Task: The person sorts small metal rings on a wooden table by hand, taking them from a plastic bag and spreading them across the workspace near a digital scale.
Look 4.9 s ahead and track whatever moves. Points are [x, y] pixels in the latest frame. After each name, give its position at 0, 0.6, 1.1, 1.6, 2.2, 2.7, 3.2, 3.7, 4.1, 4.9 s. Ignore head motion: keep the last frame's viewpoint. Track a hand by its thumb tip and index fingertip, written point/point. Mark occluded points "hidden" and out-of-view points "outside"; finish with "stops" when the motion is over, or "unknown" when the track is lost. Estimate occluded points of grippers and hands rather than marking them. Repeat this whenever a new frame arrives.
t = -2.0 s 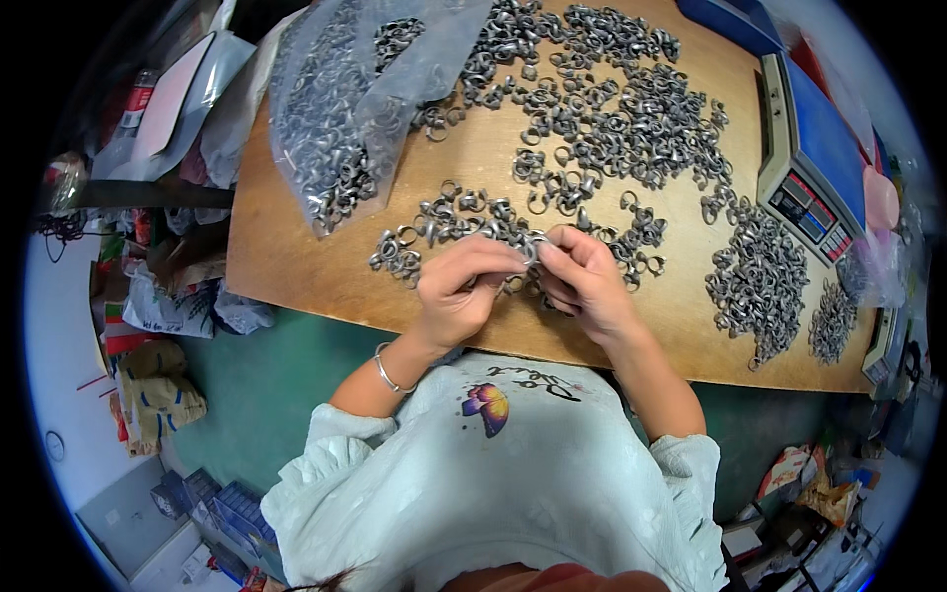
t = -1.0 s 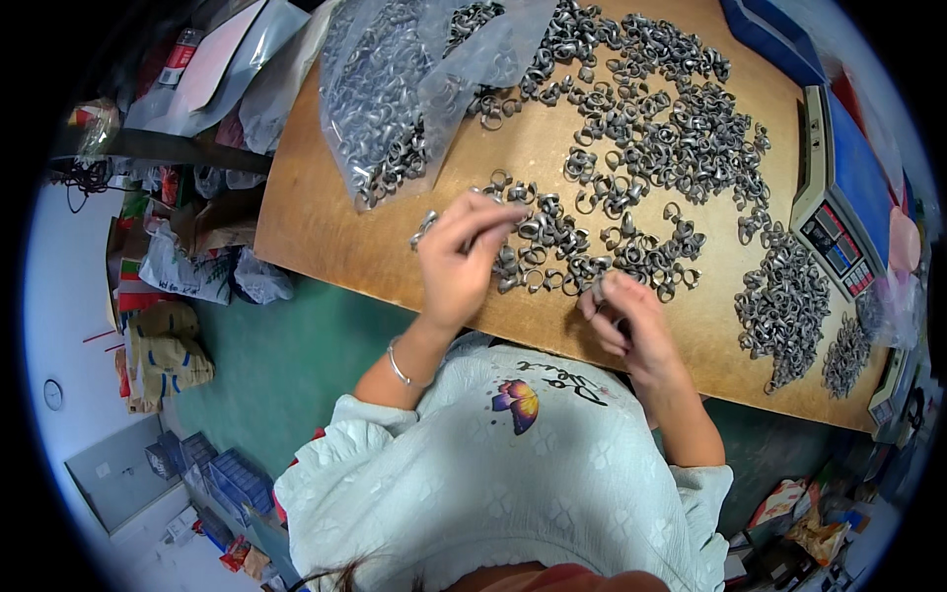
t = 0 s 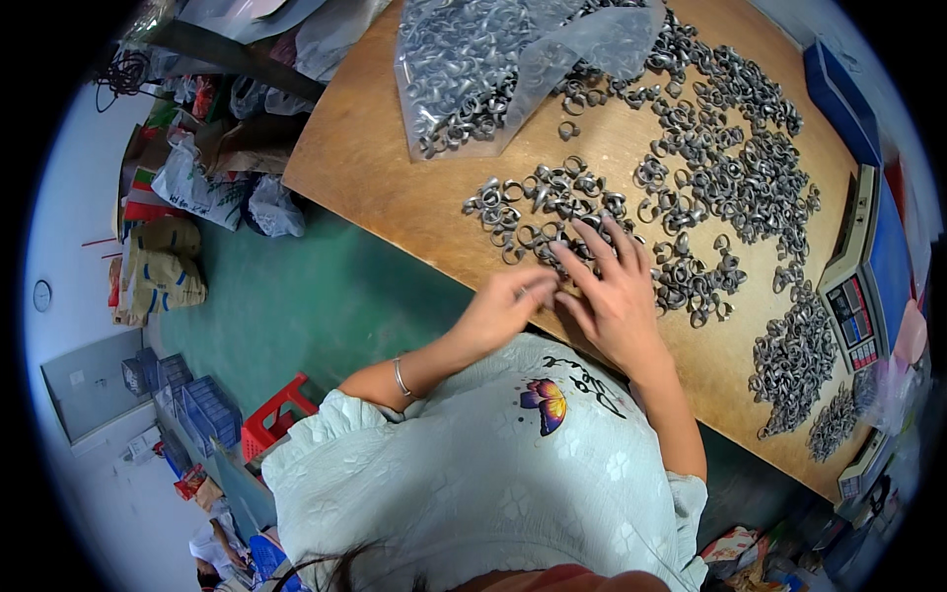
loose bunch of metal rings: [570, 215] [529, 200] [510, 209] [543, 218] [545, 220] [574, 242] [617, 249] [612, 245] [604, 246] [588, 237]
left hand: [551, 286]/[562, 277] [471, 217]/[479, 177] [479, 235]/[476, 196] [493, 238]/[496, 198] [521, 247]/[532, 215] [551, 260]/[563, 247] [568, 275]/[604, 261] [548, 237]/[583, 216] [549, 274]/[580, 257] [553, 280]/[570, 261]
right hand: [567, 293]/[559, 248] [518, 267]/[533, 207] [554, 224]/[577, 185] [576, 295]/[579, 262] [594, 280]/[620, 241] [619, 312]/[646, 278] [629, 286]/[660, 258] [578, 321]/[583, 294] [680, 307]/[706, 281] [666, 310]/[681, 291]

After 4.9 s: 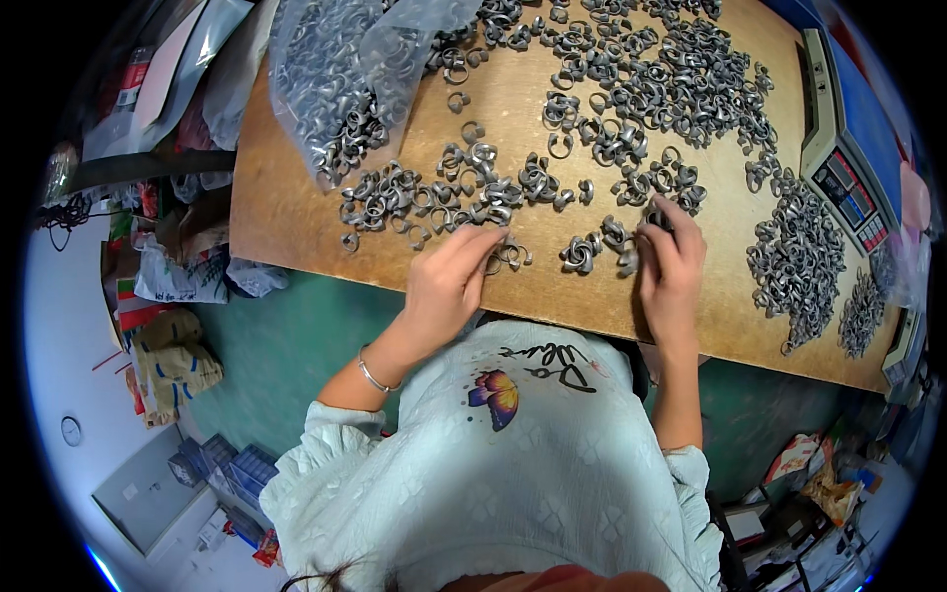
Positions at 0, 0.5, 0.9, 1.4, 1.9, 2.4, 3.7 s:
loose bunch of metal rings: [503, 204] [489, 203] [515, 199] [544, 193] [569, 207] [591, 225] [575, 220]
left hand: [496, 258]/[504, 233] [494, 262]/[487, 238] [523, 261]/[518, 218] [528, 235]/[519, 216] [527, 225]/[532, 202] [568, 229]/[580, 209] [554, 185]/[569, 172]
right hand: [633, 249]/[642, 224] [608, 233]/[617, 207] [570, 249]/[568, 220] [612, 252]/[622, 215] [680, 198]/[682, 171] [663, 266]/[682, 219] [648, 196]/[646, 159]

